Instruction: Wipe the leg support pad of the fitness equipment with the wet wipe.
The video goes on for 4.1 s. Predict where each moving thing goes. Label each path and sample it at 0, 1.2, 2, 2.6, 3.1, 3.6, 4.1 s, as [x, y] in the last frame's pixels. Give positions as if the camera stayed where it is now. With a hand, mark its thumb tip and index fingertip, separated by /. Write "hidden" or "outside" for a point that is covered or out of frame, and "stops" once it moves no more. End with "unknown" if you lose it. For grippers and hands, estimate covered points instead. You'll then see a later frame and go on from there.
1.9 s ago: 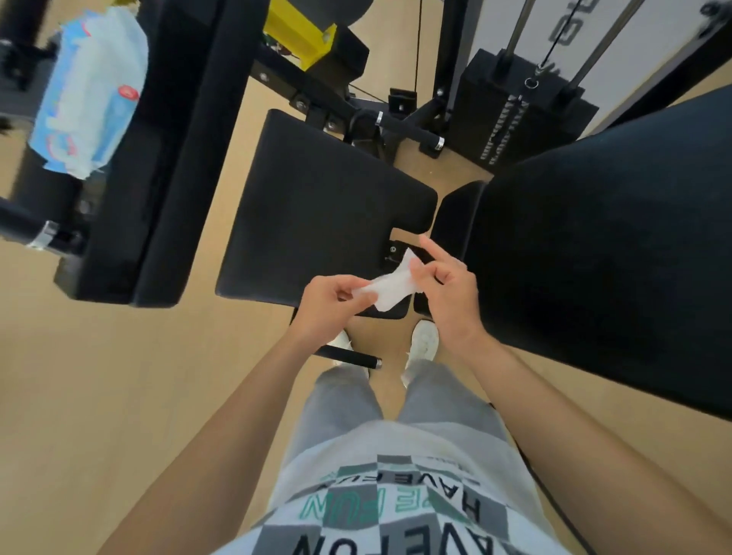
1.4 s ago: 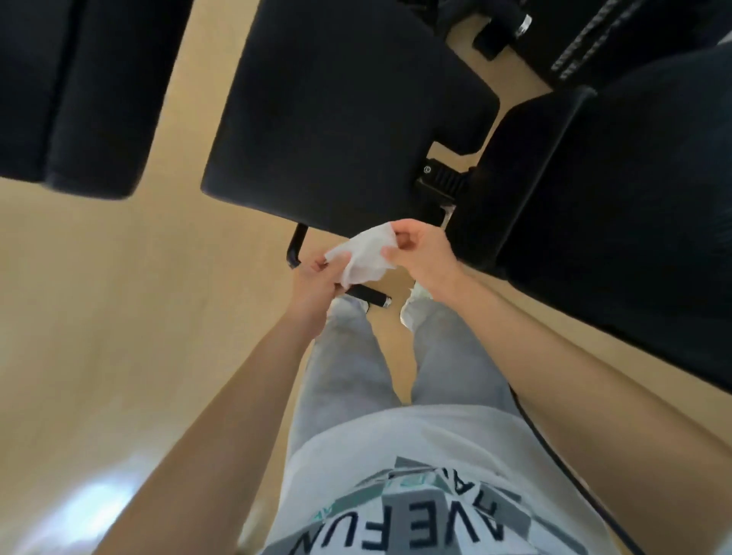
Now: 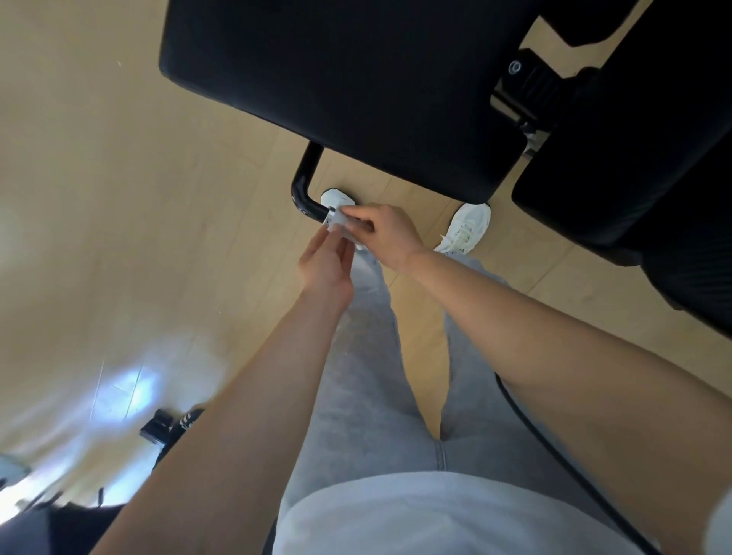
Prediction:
white wet wipe: [343, 222] [401, 252] [465, 67] outside outside outside outside
left hand: [343, 229]/[340, 224] [391, 257]/[394, 249] [448, 62]/[450, 51] outside outside outside outside
right hand: [340, 223]/[340, 213] [402, 255]/[397, 239] [486, 58]/[486, 52] outside outside outside outside

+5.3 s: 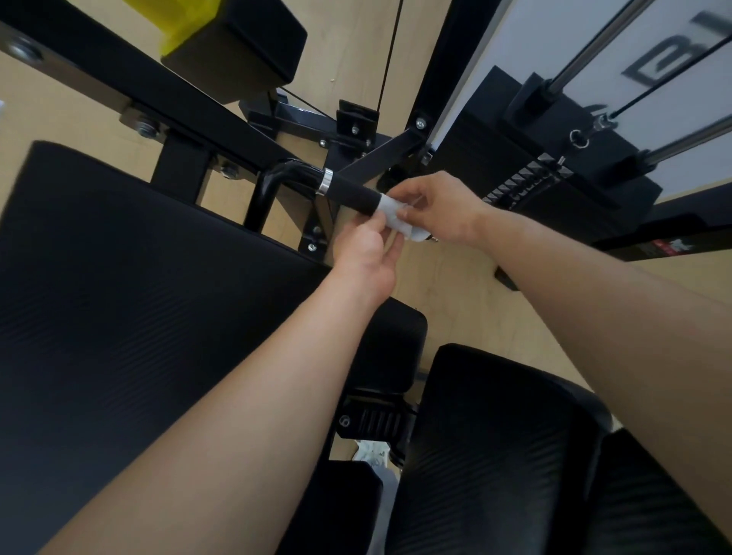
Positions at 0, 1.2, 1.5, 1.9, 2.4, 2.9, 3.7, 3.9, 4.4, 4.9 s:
white wet wipe: [398, 217] [350, 171] [365, 200] [372, 188] [384, 205] [395, 214] [394, 246] [403, 236] [400, 234] [413, 242]
left hand: [380, 216]/[382, 205] [332, 232]/[314, 168] [337, 238]/[312, 167] [336, 240]/[313, 166] stops
right hand: [397, 213]/[384, 199] [358, 173]/[349, 172] [373, 149]/[363, 178] [373, 131]/[362, 181] [370, 138]/[370, 190] [387, 188]/[389, 196] [405, 240]/[397, 242] [422, 229]/[405, 227] [460, 238]/[405, 232] [471, 240]/[412, 236]

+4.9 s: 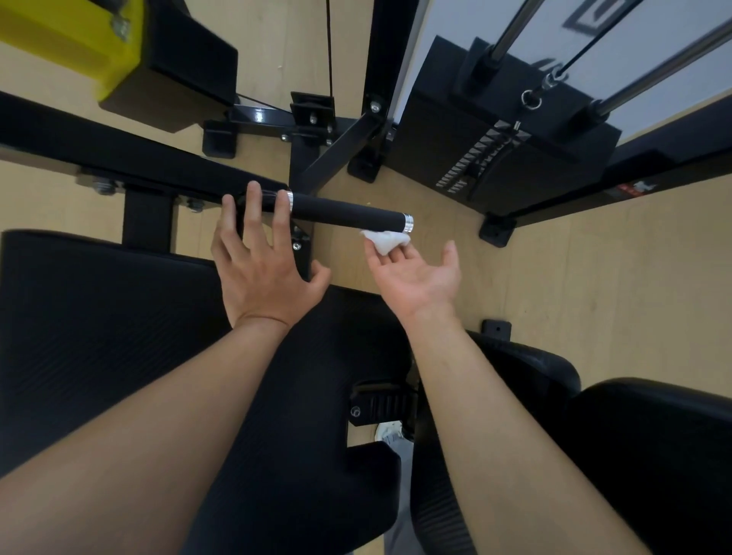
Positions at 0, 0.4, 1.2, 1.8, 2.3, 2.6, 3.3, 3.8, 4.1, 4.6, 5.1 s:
white wet wipe: [385, 240] [360, 237] [360, 233] [374, 236] [347, 329] [363, 317] [383, 321] [377, 324] [311, 341] [278, 332] [260, 351]
left hand: [312, 261]/[273, 193] [310, 260]/[274, 193] [309, 260]/[273, 194] [306, 262]/[274, 195] [261, 384]/[217, 335] [236, 419]/[187, 374] [239, 415]/[187, 374] [237, 416]/[188, 375] [237, 415]/[186, 375] [237, 415]/[186, 375] [226, 418]/[185, 378]
right hand: [438, 230]/[384, 233] [415, 215]/[359, 224] [409, 205]/[355, 228] [381, 237]/[383, 232] [309, 374]/[327, 320] [333, 354]/[337, 310] [347, 354]/[371, 310] [341, 354]/[365, 313] [290, 392]/[290, 342] [266, 379]/[256, 328] [268, 384]/[242, 333]

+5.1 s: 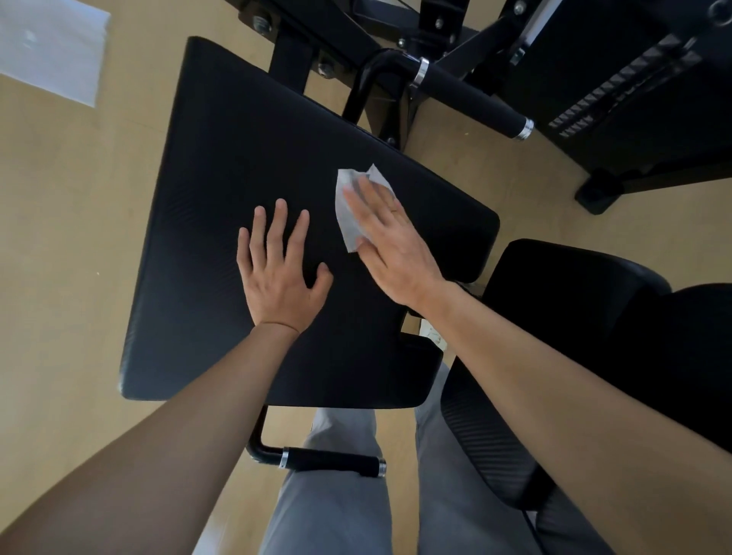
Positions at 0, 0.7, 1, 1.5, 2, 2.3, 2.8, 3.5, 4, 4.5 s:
white wet wipe: [363, 204] [345, 149] [351, 170] [355, 190] [260, 105] [351, 142] [199, 177] [336, 256] [307, 245] [284, 274]
left hand: [317, 258]/[295, 212] [374, 193]/[363, 138] [363, 216]/[368, 164] [367, 242]/[373, 186] [301, 149]/[276, 88] [371, 192]/[376, 136] [253, 212]/[215, 161] [351, 302]/[355, 250] [347, 291]/[327, 233] [316, 321]/[302, 263]
right hand: [361, 236]/[352, 183] [395, 253]/[422, 198] [396, 254]/[423, 197] [398, 256]/[422, 198] [398, 256]/[423, 200] [398, 258]/[423, 201] [400, 260]/[426, 205] [403, 287]/[439, 231] stops

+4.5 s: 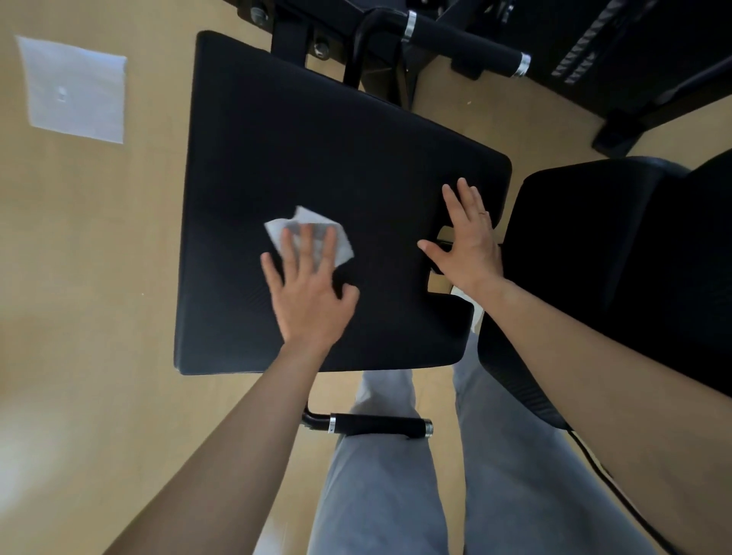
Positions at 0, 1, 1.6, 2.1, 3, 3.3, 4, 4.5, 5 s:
white wet wipe: [309, 240] [367, 251] [370, 291] [412, 230] [338, 301] [272, 261] [200, 274] [337, 310] [366, 328]
left hand: [344, 283]/[324, 228] [316, 309]/[299, 264] [324, 314]/[298, 265] [325, 312]/[300, 265] [354, 333]/[348, 295] [310, 285]/[281, 248] [254, 285]/[210, 263] [355, 345]/[347, 304] [372, 366]/[378, 324]
right hand: [425, 241]/[453, 185] [355, 288]/[352, 248] [350, 336]/[359, 291] [377, 267]/[400, 226] [387, 343]/[388, 293] [381, 338]/[394, 280] [380, 334]/[393, 268] [383, 334]/[394, 270] [404, 325]/[404, 282]

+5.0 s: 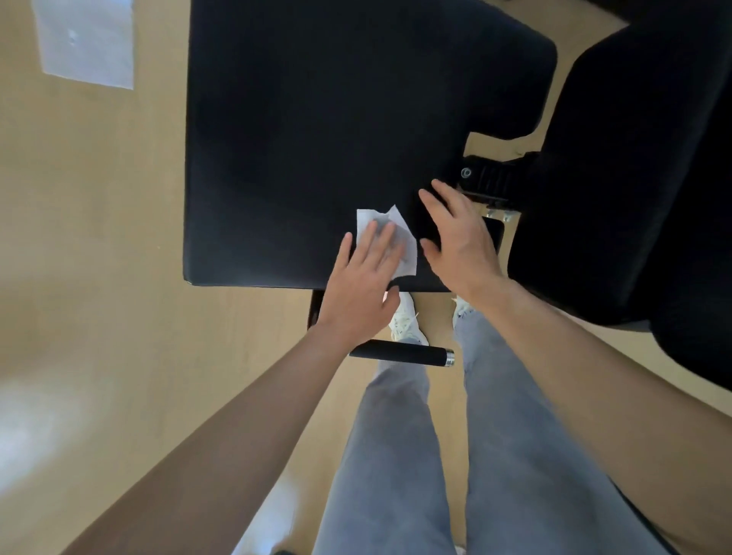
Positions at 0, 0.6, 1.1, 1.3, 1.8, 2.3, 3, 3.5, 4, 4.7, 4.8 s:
white wet wipe: [385, 241] [473, 235] [410, 261] [444, 261] [394, 269] [386, 267] [314, 264] [227, 254] [195, 252] [192, 136] [193, 116]
left hand: [391, 283]/[398, 236] [348, 290]/[335, 242] [352, 294]/[336, 242] [347, 295]/[336, 241] [340, 294]/[339, 247] [392, 307]/[391, 259] [345, 303]/[315, 261] [281, 263]/[228, 246] [234, 245]/[186, 243] [235, 125]/[176, 134] [245, 104]/[179, 115]
right hand: [427, 239]/[428, 188] [442, 264]/[464, 229] [371, 303]/[392, 260] [415, 294]/[433, 256] [385, 310]/[374, 267] [430, 287]/[424, 253] [363, 276]/[369, 223] [369, 278]/[372, 224] [328, 227]/[325, 161] [351, 148]/[389, 55] [362, 134]/[411, 48]

